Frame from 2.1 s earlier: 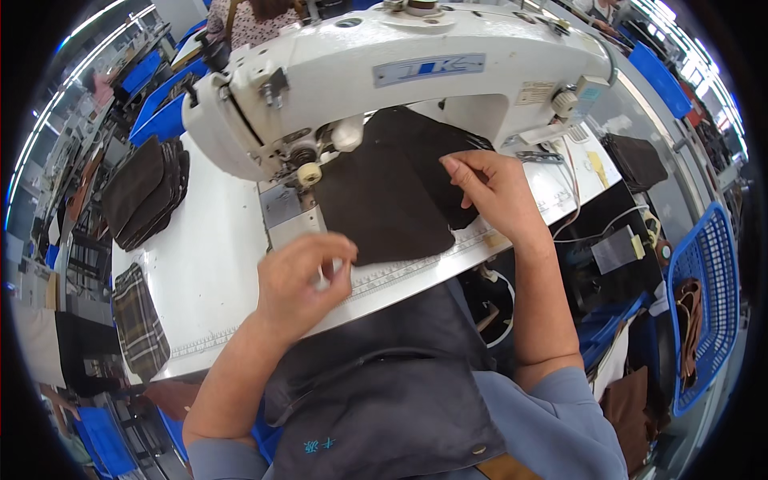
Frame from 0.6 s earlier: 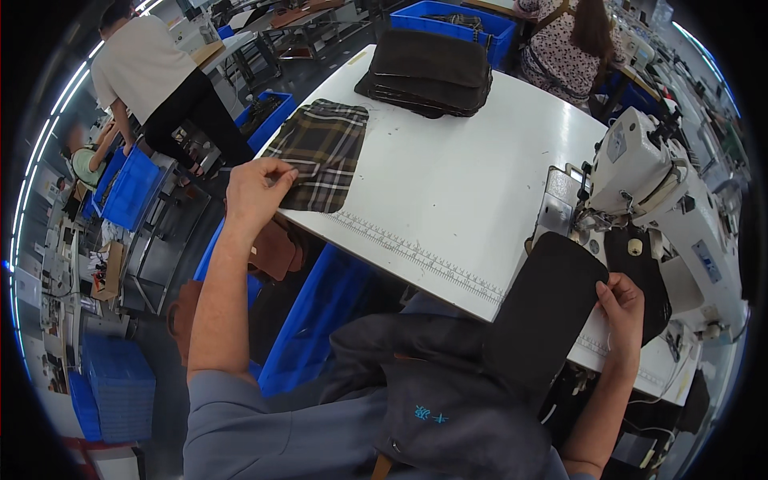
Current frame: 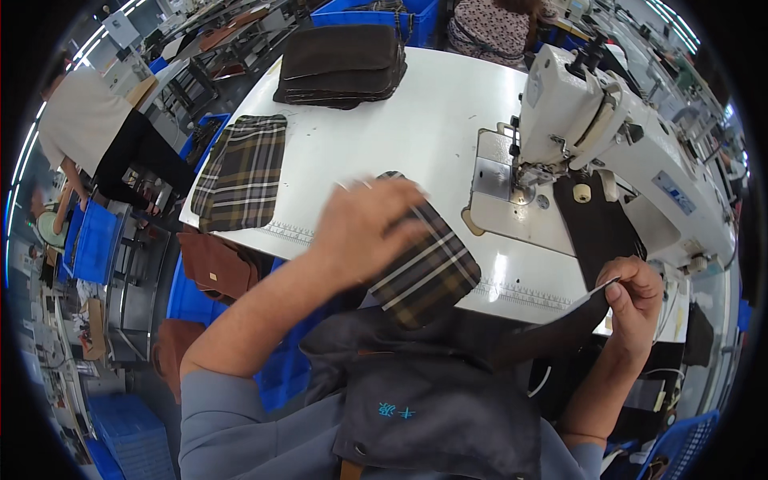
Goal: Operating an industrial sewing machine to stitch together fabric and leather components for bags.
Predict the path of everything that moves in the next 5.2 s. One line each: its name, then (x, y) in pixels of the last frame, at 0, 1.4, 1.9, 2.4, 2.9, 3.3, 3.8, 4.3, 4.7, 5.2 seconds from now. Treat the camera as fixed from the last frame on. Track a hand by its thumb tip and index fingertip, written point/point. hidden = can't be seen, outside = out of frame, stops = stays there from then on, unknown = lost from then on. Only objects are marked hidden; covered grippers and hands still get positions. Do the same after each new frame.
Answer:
dark brown leather panel: (556, 334) (482, 291) (480, 288) (447, 261) (454, 238) (453, 235) (454, 217) (466, 217) stops
plaid fabric piece: (422, 258) hidden hidden (487, 309) hidden hidden hidden hidden hidden hidden
left hand: (416, 234)/(416, 196) (472, 241)/(472, 235) (471, 232)/(467, 227) (482, 190)/(478, 190) (495, 178)/(492, 174) (493, 175)/(490, 171) (439, 149)/(438, 140) (467, 288)/(473, 285) stops
right hand: (602, 286)/(602, 280) (495, 251)/(505, 248) (494, 246)/(506, 243) (506, 242)/(498, 225) (513, 230)/(507, 215) (514, 228)/(509, 214) (516, 233)/(514, 221) (484, 324)/(488, 292) (484, 324)/(485, 297) (498, 301)/(508, 292)

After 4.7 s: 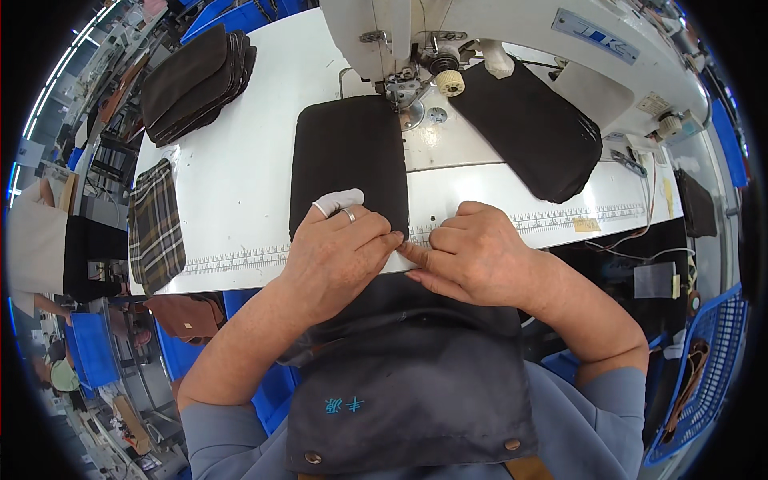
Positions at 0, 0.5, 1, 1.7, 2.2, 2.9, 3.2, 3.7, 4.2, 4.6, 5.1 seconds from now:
dark brown leather panel: (349, 170) (350, 171) (351, 168) (350, 154) (339, 104) (313, 102) (281, 133) (301, 149) (299, 138) (323, 136) (312, 138)
left hand: (386, 247)/(392, 240) (383, 250)/(386, 246) (375, 245)/(387, 226) (353, 239)/(396, 222) (355, 169)/(387, 163) (373, 132)/(387, 117) (389, 164)/(389, 120) (396, 201)/(388, 123) (391, 188)/(394, 136) (388, 181)/(396, 171) (367, 176)/(390, 158)
right hand: (422, 277)/(408, 249) (423, 248)/(427, 235) (420, 239)/(417, 230) (427, 233)/(419, 218) (418, 171)/(417, 160) (413, 153)/(408, 127) (417, 152)/(413, 131) (421, 182)/(418, 169) (422, 184)/(423, 174) (424, 178)/(425, 168) (414, 174)/(416, 167)

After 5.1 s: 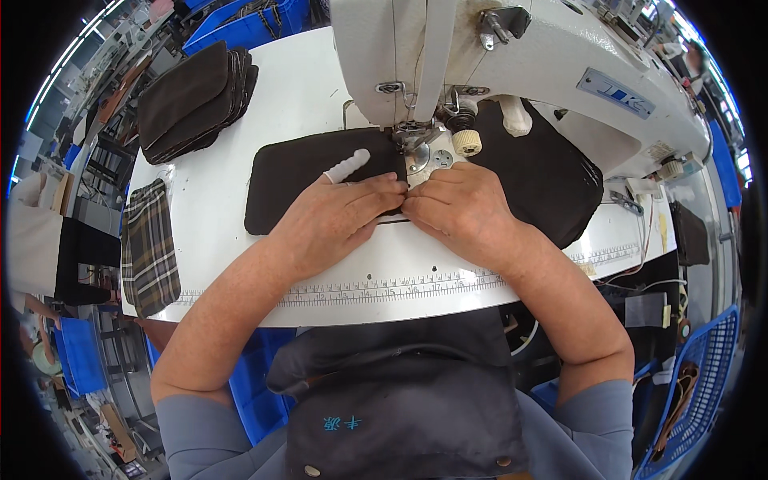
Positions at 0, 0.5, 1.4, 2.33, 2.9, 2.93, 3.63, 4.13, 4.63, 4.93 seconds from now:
dark brown leather panel: (314, 174) (318, 150) (340, 239) (358, 211) (358, 218) (358, 218) (359, 221) (359, 216) (355, 187) (352, 158)
left hand: (369, 216)/(393, 200) (342, 196)/(394, 186) (378, 185)/(385, 167) (398, 307)/(415, 244) (382, 295)/(403, 274) (380, 297)/(402, 275) (397, 305)/(401, 299) (388, 310)/(401, 279) (361, 266)/(399, 260) (371, 234)/(397, 225)
right hand: (417, 217)/(419, 211) (421, 203)/(417, 191) (421, 196)/(415, 169) (430, 315)/(435, 295) (425, 318)/(420, 297) (425, 319)/(420, 297) (437, 320)/(431, 305) (428, 297)/(425, 288) (429, 269)/(423, 260) (430, 230)/(423, 220)

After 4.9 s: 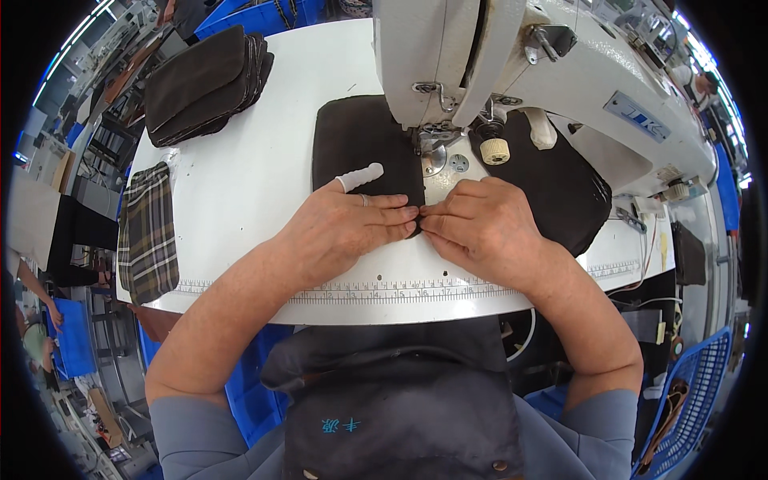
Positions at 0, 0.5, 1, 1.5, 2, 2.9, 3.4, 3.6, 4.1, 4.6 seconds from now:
dark brown leather panel: (365, 156) (353, 110) (337, 154) (324, 179) (320, 182) (342, 172) (344, 144) (342, 133) (382, 261) (373, 250)
left hand: (380, 235)/(406, 227) (378, 177)/(399, 173) (403, 201)/(405, 161) (401, 216)/(403, 168) (401, 204)/(415, 171) (396, 236)/(406, 219) (397, 198)/(409, 185) (387, 182)/(406, 168) (410, 192)/(404, 162) (413, 184)/(399, 141)
right hand: (439, 235)/(434, 224) (435, 195)/(431, 178) (436, 194)/(433, 170) (429, 210)/(422, 198) (434, 217)/(428, 205) (434, 230)/(431, 222) (438, 201)/(428, 188) (432, 196)/(424, 170) (434, 199)/(431, 169) (436, 195)/(431, 165)

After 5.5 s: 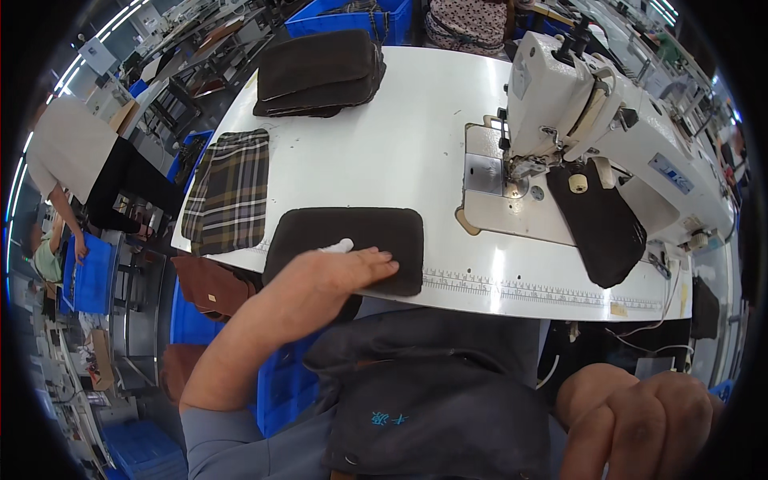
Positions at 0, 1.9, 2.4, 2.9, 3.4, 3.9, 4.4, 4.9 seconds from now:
dark brown leather panel: (344, 242) (319, 63) stops
dark brown leather panel: (598, 223) (598, 223) (598, 223) (598, 223) (598, 217) (605, 218) (509, 278) (490, 285)
left hand: (350, 283)/(391, 262) (361, 130)/(326, 85) (359, 130)/(347, 85) (490, 241)/(512, 203) (577, 288)/(584, 275) (575, 265)/(583, 266) (434, 328)/(430, 331) (442, 236)/(438, 190)

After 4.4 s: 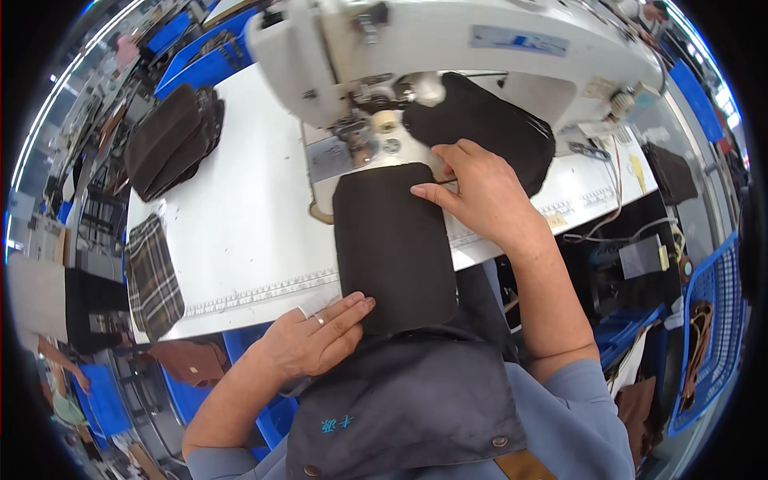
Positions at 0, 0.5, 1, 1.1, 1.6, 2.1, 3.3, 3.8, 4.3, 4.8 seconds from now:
dark brown leather panel: (395, 248) (387, 261) (394, 260) (384, 269) (372, 273) (372, 270) (343, 275) (342, 277) (342, 279) (336, 281)
plaid fabric piece: (154, 277) (154, 277) (154, 277) (154, 277) (154, 277) (144, 274) (314, 205) (386, 215) (381, 219) (384, 222)
left hand: (349, 325)/(346, 330) (302, 243)/(281, 202) (302, 213)/(296, 212) (303, 215)/(299, 210) (247, 262)/(232, 253) (179, 303)/(176, 302) (294, 219)/(301, 215) (303, 233)/(309, 222) (303, 236)/(308, 224) (298, 239)/(302, 229)
right hand: (424, 190)/(445, 169) (395, 199)/(411, 193) (406, 198)/(418, 198) (404, 199)/(416, 200) (397, 202)/(404, 204) (390, 216)/(393, 208) (328, 218)/(336, 207) (336, 225)/(343, 220) (332, 231)/(339, 225) (326, 240)/(342, 229)

